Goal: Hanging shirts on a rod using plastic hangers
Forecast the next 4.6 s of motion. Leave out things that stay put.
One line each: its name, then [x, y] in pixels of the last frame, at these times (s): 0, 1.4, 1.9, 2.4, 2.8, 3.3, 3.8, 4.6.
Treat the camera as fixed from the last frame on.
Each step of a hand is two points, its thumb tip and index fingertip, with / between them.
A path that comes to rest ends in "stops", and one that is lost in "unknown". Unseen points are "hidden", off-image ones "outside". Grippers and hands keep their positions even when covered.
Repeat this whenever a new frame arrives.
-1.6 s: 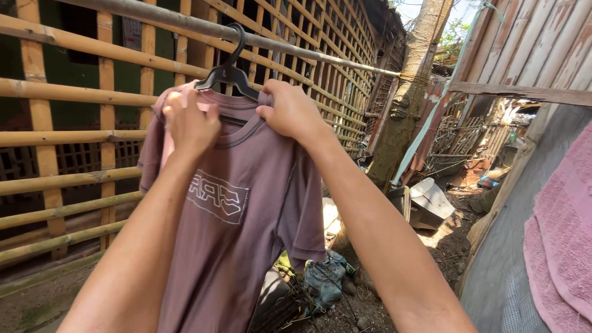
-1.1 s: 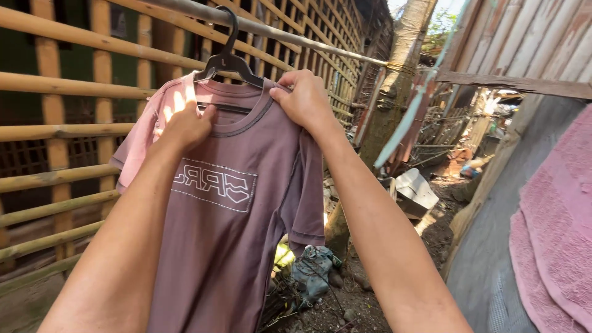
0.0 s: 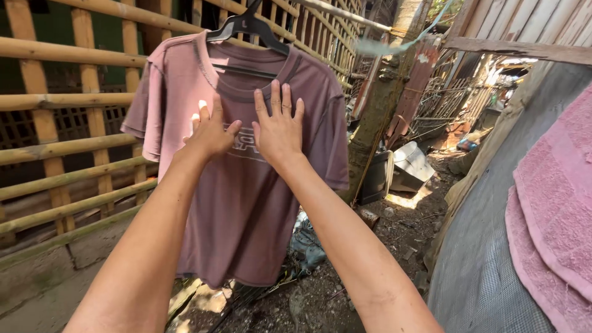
left hand: [239, 122]/[216, 97] [97, 203]/[71, 176] outside unknown
right hand: [253, 124]/[256, 91] [111, 196]/[124, 159] outside outside unknown

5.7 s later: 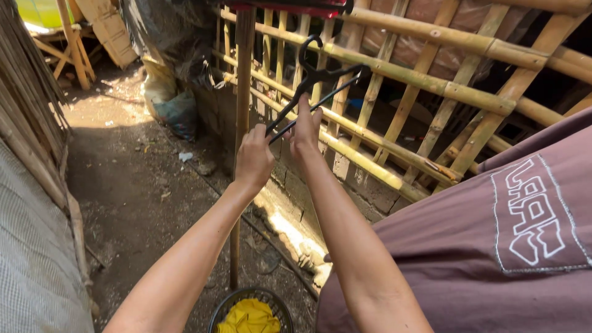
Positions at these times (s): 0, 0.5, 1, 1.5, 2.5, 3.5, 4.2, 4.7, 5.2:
black plastic hanger: [314, 79] [285, 176] [238, 192] [208, 266] [224, 315] [223, 307] [239, 303] [249, 303] [258, 299]
yellow polo shirt: [248, 318] [248, 318] [248, 318] [248, 318] outside [250, 332] outside outside outside
left hand: [268, 138]/[268, 137] [269, 190]/[267, 183] [246, 209]/[243, 206] [204, 281]/[207, 279] [216, 329]/[216, 324] [215, 315]/[218, 315] [233, 321]/[235, 320] [242, 320]/[243, 317] [254, 326]/[252, 314]
right hand: [300, 90]/[317, 107] [274, 184]/[277, 184] [222, 218]/[229, 206] [216, 284]/[224, 273] [240, 324]/[242, 319] [240, 319]/[241, 316] [257, 322]/[253, 309] [245, 318]/[248, 311] [245, 322]/[247, 314]

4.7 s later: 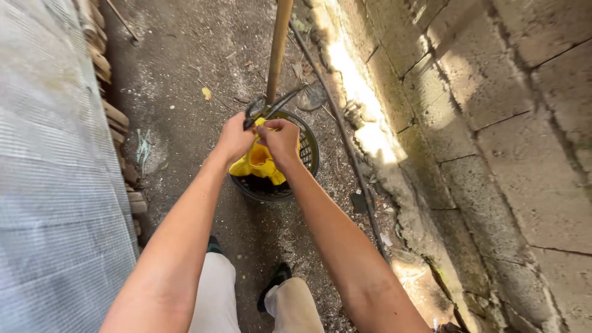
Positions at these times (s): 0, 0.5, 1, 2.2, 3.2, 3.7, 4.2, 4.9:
black plastic hanger: [264, 109] [272, 100] [279, 110] [307, 136] [310, 117] [318, 126] [272, 112] [215, 114]
yellow polo shirt: [259, 159] [271, 172] [260, 172] [236, 147] [243, 163] [255, 162] [269, 199] [201, 238]
left hand: [252, 127]/[255, 126] [261, 136]/[262, 122] [235, 139]/[243, 105] [208, 88]/[211, 83] [216, 72]/[202, 70] [237, 95]/[235, 82] [258, 88]/[248, 92] [168, 121]/[167, 82]
right hand: [257, 128]/[263, 123] [249, 126]/[256, 119] [273, 109]/[277, 111] [316, 123]/[311, 119] [304, 115]/[306, 125] [316, 131]/[311, 126] [269, 105]/[266, 95] [191, 110]/[181, 109]

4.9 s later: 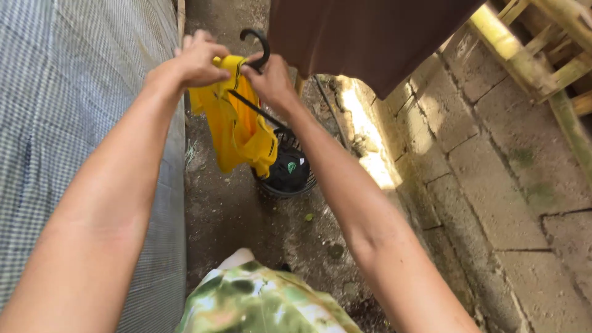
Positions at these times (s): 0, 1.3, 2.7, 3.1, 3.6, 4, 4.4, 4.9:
black plastic hanger: [250, 72] [251, 72] [292, 82] [285, 81] [266, 67] [280, 67] [313, 65] [329, 64]
yellow polo shirt: [236, 120] [248, 140] [244, 146] [250, 149] [284, 135] [269, 132] [289, 137] [307, 125]
left hand: [230, 76]/[231, 64] [208, 79]/[222, 84] [234, 82]/[249, 91] [235, 72]/[252, 85] [216, 86]/[235, 88] [230, 79]/[238, 76] [257, 78]/[266, 77] [268, 73]/[280, 80]
right hand: [241, 68]/[237, 69] [282, 97]/[292, 108] [328, 108]/[319, 96] [284, 141]/[301, 128] [341, 132]/[342, 126] [366, 107]/[367, 109] [341, 86]/[336, 77] [365, 92]/[377, 102]

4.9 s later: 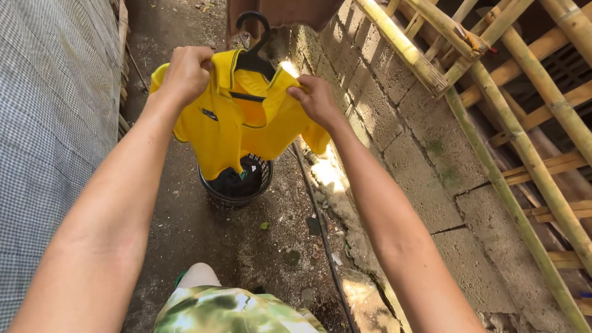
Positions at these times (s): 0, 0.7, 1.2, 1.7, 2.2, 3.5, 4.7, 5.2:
black plastic hanger: [252, 63] [274, 73] [274, 67] [277, 51] [274, 53] [286, 30] [325, 15] outside
yellow polo shirt: [236, 120] [248, 125] [249, 123] [247, 111] [252, 116] [270, 110] [263, 115] [298, 66]
left hand: [193, 70]/[206, 76] [224, 81]/[224, 80] [221, 70]/[224, 70] [219, 49]/[228, 51] [212, 48]/[224, 45] [250, 26]/[251, 17] [324, 2]/[324, 1] outside
right hand: [288, 89]/[298, 98] [320, 68]/[320, 67] [315, 95]/[316, 88] [327, 72]/[324, 71] [320, 92]/[310, 103] [349, 64]/[350, 68] [312, 27]/[322, 15] outside

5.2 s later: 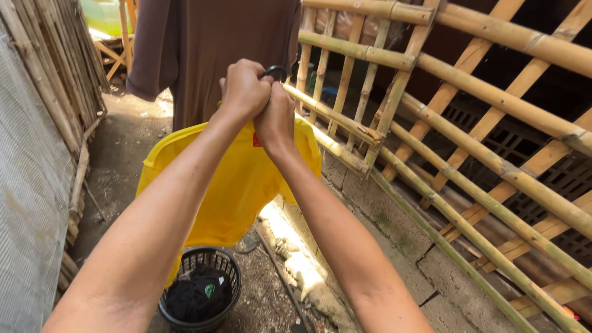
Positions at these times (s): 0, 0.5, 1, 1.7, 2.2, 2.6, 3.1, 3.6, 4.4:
black plastic hanger: [275, 81] [294, 17] outside outside outside outside outside outside outside
yellow polo shirt: [231, 185] [246, 140] [238, 140] [241, 95] [253, 89] [265, 96] [268, 85] [258, 88] [238, 77]
left hand: [269, 78]/[261, 92] [263, 72]/[251, 59] [247, 41]/[250, 31] outside outside outside outside outside outside
right hand: [263, 88]/[261, 99] [283, 23]/[283, 37] [287, 4]/[287, 17] outside outside outside outside outside outside

